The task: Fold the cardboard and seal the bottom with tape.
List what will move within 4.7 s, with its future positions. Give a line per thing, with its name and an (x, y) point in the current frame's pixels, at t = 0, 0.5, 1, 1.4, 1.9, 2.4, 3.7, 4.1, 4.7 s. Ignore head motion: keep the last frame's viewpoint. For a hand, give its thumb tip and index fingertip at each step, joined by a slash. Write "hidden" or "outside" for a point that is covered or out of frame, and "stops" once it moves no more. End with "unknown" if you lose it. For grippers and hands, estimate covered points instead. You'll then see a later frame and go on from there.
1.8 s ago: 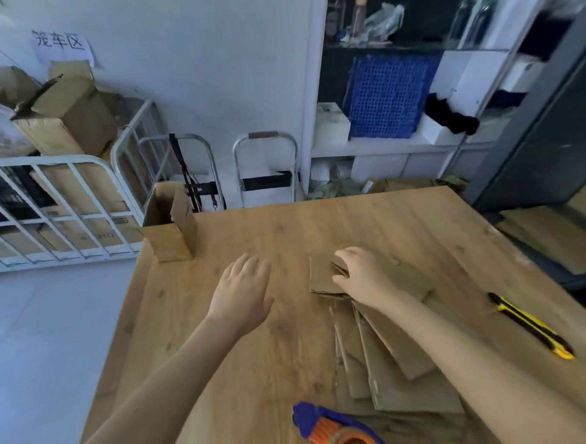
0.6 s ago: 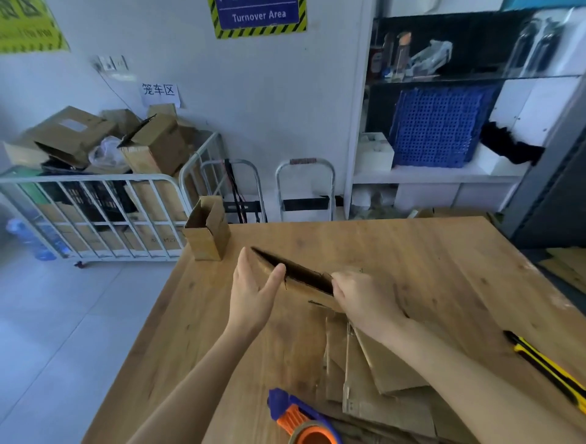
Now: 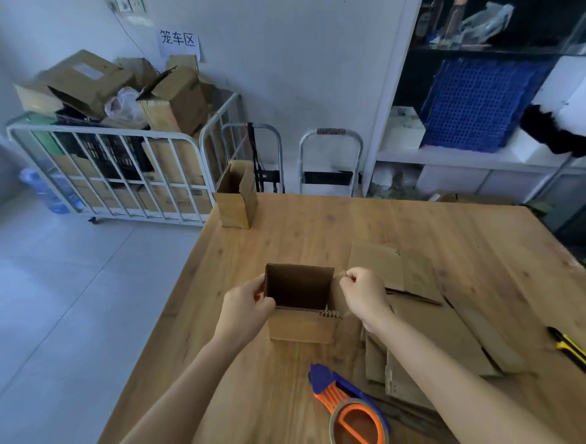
small cardboard box with torn patch: (301, 305) (303, 305) (303, 307) (304, 306) (307, 310) (308, 312) (302, 317) stops
blue and orange tape dispenser: (348, 407) (348, 407) (348, 407) (348, 407) (348, 407) (347, 413) (325, 274) (323, 274) (320, 278)
left hand: (270, 298)/(279, 284) (278, 296)/(288, 285) (280, 299)/(285, 287) (285, 296)/(276, 253) (292, 313)/(291, 281) (279, 329)/(292, 282) (262, 275)/(273, 267) (291, 266)/(293, 274) (279, 277)/(280, 283)
right hand: (350, 279)/(351, 290) (345, 273)/(344, 289) (327, 314)/(322, 299) (321, 302)/(329, 253) (326, 306)/(320, 283) (356, 410)/(362, 400) (332, 287)/(333, 260) (331, 290)/(329, 260) (329, 298)/(327, 267)

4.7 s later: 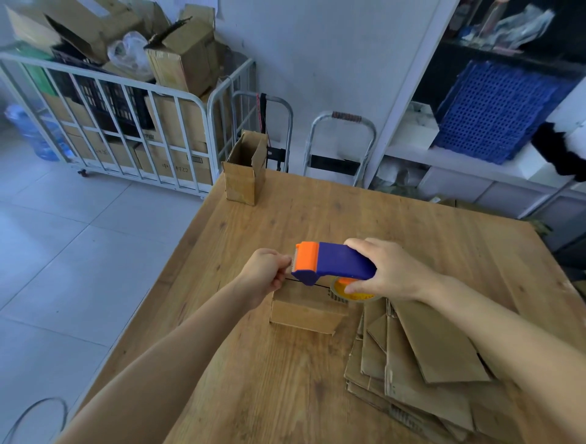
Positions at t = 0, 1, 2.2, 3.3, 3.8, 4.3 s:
small cardboard box with torn patch: (308, 303) (308, 303) (312, 306) (307, 310) (308, 307) (278, 300)
blue and orange tape dispenser: (335, 267) (314, 266) (307, 267) (347, 291) (393, 315) (357, 312)
left hand: (289, 260)/(291, 266) (270, 267)/(271, 274) (302, 323)/(293, 259) (307, 331)/(306, 251) (304, 329)/(314, 260) (266, 312)/(282, 255)
right hand: (341, 289)/(342, 257) (324, 290)/(323, 252) (313, 288)/(312, 249) (356, 318)/(357, 283) (405, 343)/(402, 303) (371, 331)/(359, 285)

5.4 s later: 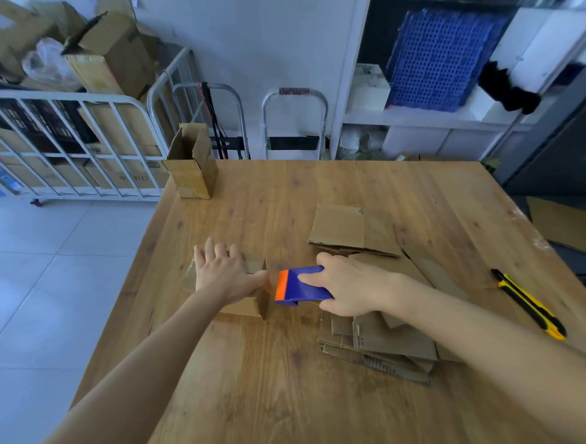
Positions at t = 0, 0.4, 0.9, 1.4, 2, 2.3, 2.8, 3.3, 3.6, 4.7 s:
small cardboard box with torn patch: (238, 293) (236, 293) (235, 292) (219, 302) (218, 302) (213, 298) (211, 295) (225, 280) (224, 287) (237, 195)
blue and orange tape dispenser: (303, 287) (297, 294) (317, 312) (311, 327) (303, 337) (308, 331) stops
left hand: (267, 266)/(235, 246) (265, 268)/(237, 248) (261, 271)/(233, 252) (242, 279)/(213, 263) (216, 267)/(212, 253) (211, 276)/(173, 269) (186, 276)/(188, 299) (210, 300)/(172, 255) (207, 318)/(163, 270) (205, 217)/(201, 181)
right hand: (317, 297)/(313, 285) (299, 303)/(299, 290) (317, 301)/(316, 291) (320, 323)/(314, 315) (308, 335)/(328, 321) (239, 295)/(239, 271) (236, 271)/(241, 291) (246, 293)/(259, 272) (239, 314)/(250, 298) (221, 201)/(249, 177)

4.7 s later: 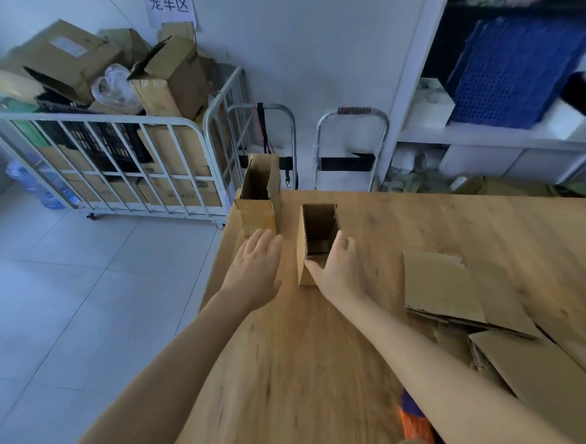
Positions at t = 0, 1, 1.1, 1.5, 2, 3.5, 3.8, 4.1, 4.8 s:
small cardboard box with torn patch: (318, 242) (294, 204) stops
small plain cardboard box: (462, 291) (462, 291) (462, 291) (462, 291) (454, 282) (341, 345) (341, 350) (338, 343) (345, 352)
left hand: (287, 273)/(283, 229) (291, 266)/(294, 230) (314, 274)/(315, 235) (408, 316)/(408, 272) (430, 301)/(424, 302) (325, 374)/(302, 315) (337, 391)/(305, 317) (323, 341)/(305, 317) (342, 374)/(321, 315)
right hand: (307, 254)/(339, 225) (326, 223)/(343, 191) (359, 233)/(374, 203) (489, 293)/(495, 272) (509, 295)/(512, 285) (379, 353)/(381, 312) (385, 400)/(362, 331) (367, 345)/(367, 323) (368, 359)/(363, 322)

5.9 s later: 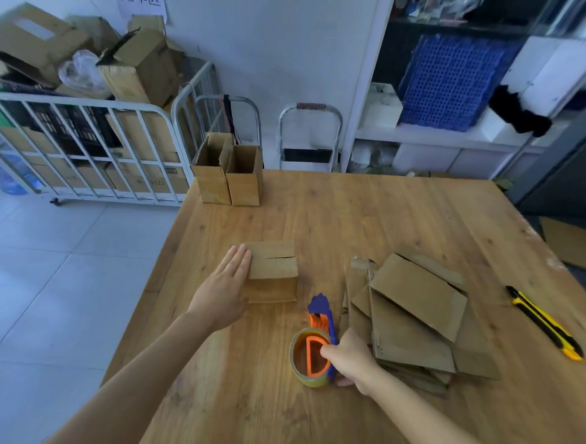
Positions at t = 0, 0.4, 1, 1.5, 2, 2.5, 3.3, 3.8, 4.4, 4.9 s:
blue and orange tape dispenser: (314, 342) (333, 297) (284, 224) (280, 228) (280, 235) (273, 237) (271, 228) (270, 232) (274, 233) (272, 240)
left hand: (250, 291)/(246, 243) (249, 292)/(247, 243) (246, 290)/(250, 244) (229, 222)/(251, 239) (240, 244)/(241, 243) (227, 245)/(230, 246) (215, 244)/(222, 250) (222, 245)/(225, 249) (246, 261)/(233, 251) (247, 263)/(232, 251)
right hand: (319, 349)/(332, 342) (336, 313)/(332, 311) (292, 237)/(292, 220) (285, 245)/(283, 221) (285, 248)/(279, 220) (277, 252)/(276, 228) (271, 239)/(269, 222) (269, 236)/(277, 228) (272, 238)/(276, 229) (269, 247)/(279, 233)

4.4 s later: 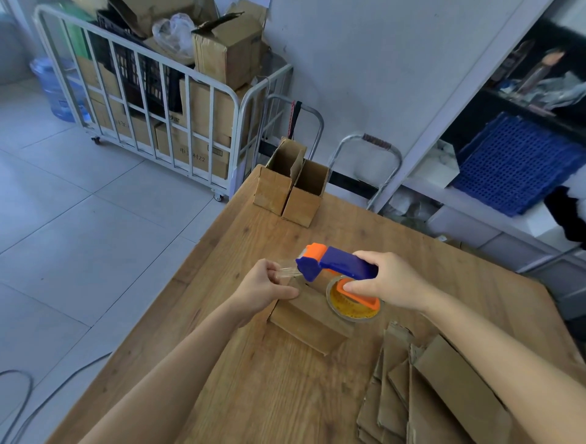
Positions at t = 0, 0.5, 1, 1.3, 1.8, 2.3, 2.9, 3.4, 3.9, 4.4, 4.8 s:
small plain cardboard box: (311, 318) (311, 318) (311, 318) (311, 318) (312, 323) (317, 325) (319, 319) (335, 337) (345, 333) (342, 337) (344, 340)
blue and orange tape dispenser: (340, 276) (335, 284) (331, 285) (331, 286) (331, 288) (329, 289) (384, 314) (382, 322) (421, 354) (452, 386) (431, 375)
left hand: (297, 294)/(283, 275) (297, 296)/(281, 274) (277, 276)/(279, 278) (282, 272)/(279, 283) (287, 277)/(278, 289) (304, 328)/(293, 258) (301, 329)/(311, 272) (322, 340)/(341, 275) (321, 350)/(347, 281) (318, 355)/(346, 284) (367, 326)/(339, 302)
right hand: (342, 285)/(348, 276) (337, 295)/(351, 282) (328, 303)/(340, 275) (328, 305)/(341, 279) (329, 306)/(340, 279) (329, 306)/(341, 280) (388, 342)/(391, 306) (384, 354)/(394, 318) (430, 382)/(430, 335) (452, 405)/(456, 340) (440, 395)/(431, 337)

